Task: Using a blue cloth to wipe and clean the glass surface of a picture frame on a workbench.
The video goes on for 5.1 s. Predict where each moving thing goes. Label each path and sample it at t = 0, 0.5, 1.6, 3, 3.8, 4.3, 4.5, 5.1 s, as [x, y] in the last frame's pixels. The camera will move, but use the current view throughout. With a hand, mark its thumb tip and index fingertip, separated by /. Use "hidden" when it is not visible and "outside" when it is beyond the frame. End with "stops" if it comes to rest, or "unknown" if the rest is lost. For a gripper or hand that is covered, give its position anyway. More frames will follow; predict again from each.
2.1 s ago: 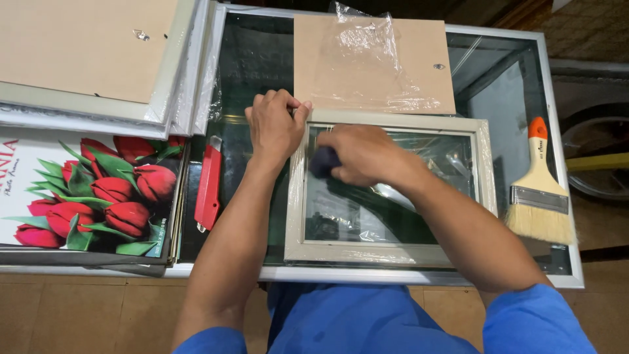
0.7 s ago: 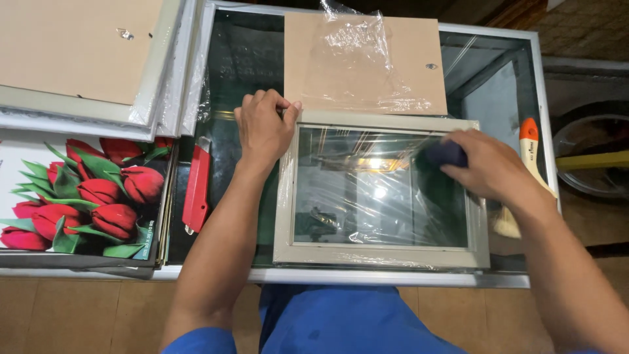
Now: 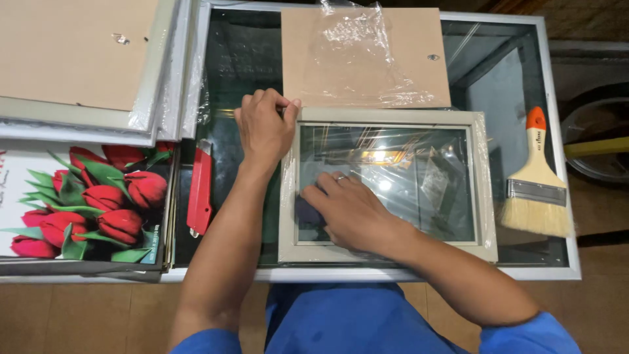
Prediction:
dark blue cloth: [310, 210] [406, 183] [352, 152] [333, 166] [380, 198] [313, 213] [307, 134] [333, 136]
right hand: [329, 226]/[310, 197] [402, 194]/[416, 173] [350, 164]/[362, 149] [332, 181]/[347, 166] [378, 213]/[389, 192] [323, 231]/[319, 202] [315, 148]/[316, 123] [341, 146]/[339, 121]

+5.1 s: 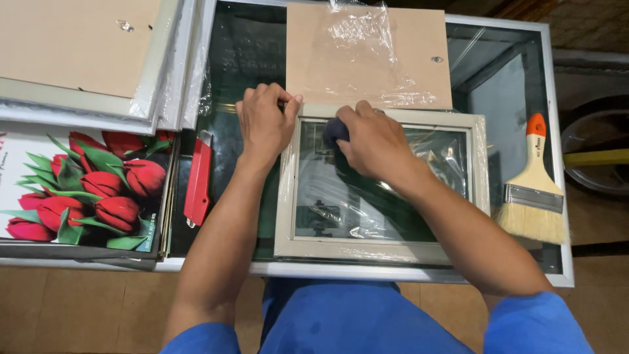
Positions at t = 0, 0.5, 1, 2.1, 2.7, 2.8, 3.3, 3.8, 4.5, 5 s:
dark blue cloth: [336, 133] [343, 135] [350, 162] [387, 159] [416, 141] [417, 140] [456, 132] [399, 221] [449, 193] [377, 164]
right hand: [344, 144]/[344, 118] [350, 145]/[351, 119] [358, 175]/[356, 153] [393, 169]/[392, 149] [419, 153]/[422, 128] [420, 156]/[424, 129] [459, 145]/[461, 123] [423, 237]/[393, 217] [443, 205]/[455, 184] [370, 177]/[390, 167]

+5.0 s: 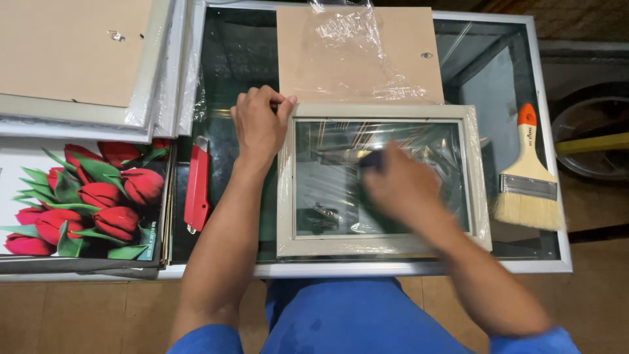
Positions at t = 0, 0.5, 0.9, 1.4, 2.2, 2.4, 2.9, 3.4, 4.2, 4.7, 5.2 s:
dark blue cloth: [372, 162] [298, 148] [447, 134] [301, 179] [363, 138] [355, 150] [313, 134] [439, 112] [429, 152] [300, 153] [446, 156]
left hand: [295, 101]/[282, 105] [297, 102]/[283, 105] [296, 102]/[282, 105] [293, 101]/[282, 107] [372, 148]/[358, 120] [362, 154]/[355, 134] [330, 154]/[314, 115] [448, 140]/[445, 122] [442, 128]/[418, 126] [302, 141]/[274, 135] [451, 135]/[426, 134]
right hand: [367, 175]/[386, 164] [294, 162]/[313, 143] [442, 139]/[469, 134] [316, 192]/[300, 165] [362, 154]/[368, 134] [358, 172]/[358, 149] [454, 124]/[462, 104] [450, 125]/[449, 104] [455, 119]/[453, 105] [459, 119]/[455, 107] [452, 121]/[451, 108]

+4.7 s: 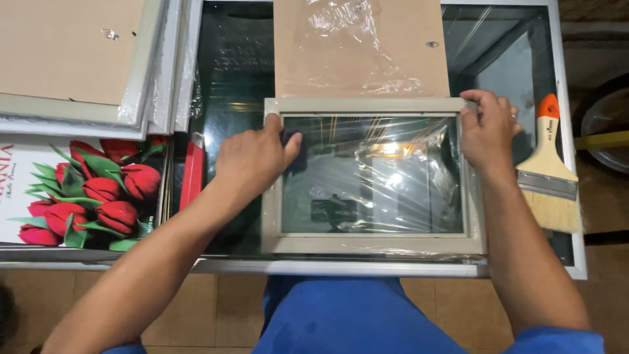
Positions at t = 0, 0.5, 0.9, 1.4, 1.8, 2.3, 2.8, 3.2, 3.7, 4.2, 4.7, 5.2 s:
dark blue cloth: [293, 148] [447, 151] [301, 161] [411, 169] [346, 166] [346, 179] [450, 186] [306, 189] [451, 195] [342, 201] [367, 210] [445, 208]
left hand: [295, 135]/[267, 129] [452, 129]/[427, 128] [295, 145]/[276, 147] [417, 146]/[398, 148] [341, 156]/[327, 159] [339, 170]/[335, 164] [448, 165]/[436, 165] [300, 172]/[282, 178] [454, 170]/[433, 170] [340, 179]/[326, 185] [368, 193]/[352, 193] [439, 190]/[429, 188]

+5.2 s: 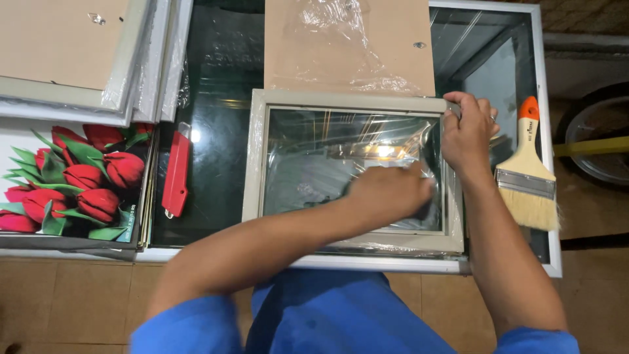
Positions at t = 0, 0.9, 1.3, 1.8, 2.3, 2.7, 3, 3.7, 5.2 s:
dark blue cloth: [424, 205] [445, 201] [297, 177] [425, 171] [374, 162] [364, 160] [317, 149] [302, 143] [303, 145]
left hand: [418, 187]/[409, 184] [441, 177]/[428, 178] [287, 160]/[270, 170] [428, 145]/[404, 150] [374, 144]/[364, 143] [363, 142]/[355, 147] [307, 125]/[293, 132] [294, 120]/[276, 128] [289, 120]/[276, 126]

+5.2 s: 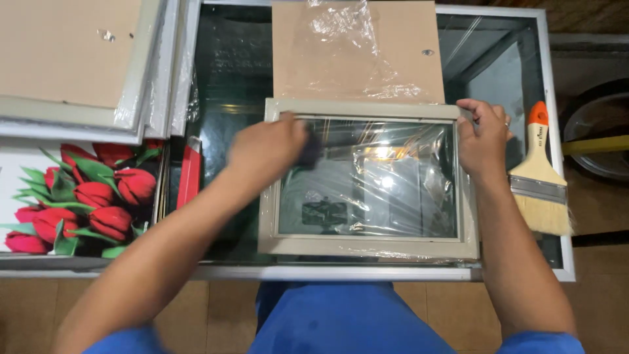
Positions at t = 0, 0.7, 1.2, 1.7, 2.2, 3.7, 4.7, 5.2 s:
dark blue cloth: [310, 150] [366, 156] [431, 157] [304, 162] [433, 169] [448, 213] [395, 210] [445, 213]
left hand: [296, 127]/[282, 133] [356, 136]/[350, 134] [432, 131]/[414, 132] [295, 141]/[277, 148] [435, 142]/[415, 145] [451, 185]/[435, 186] [388, 193]/[382, 205] [438, 194]/[433, 199]

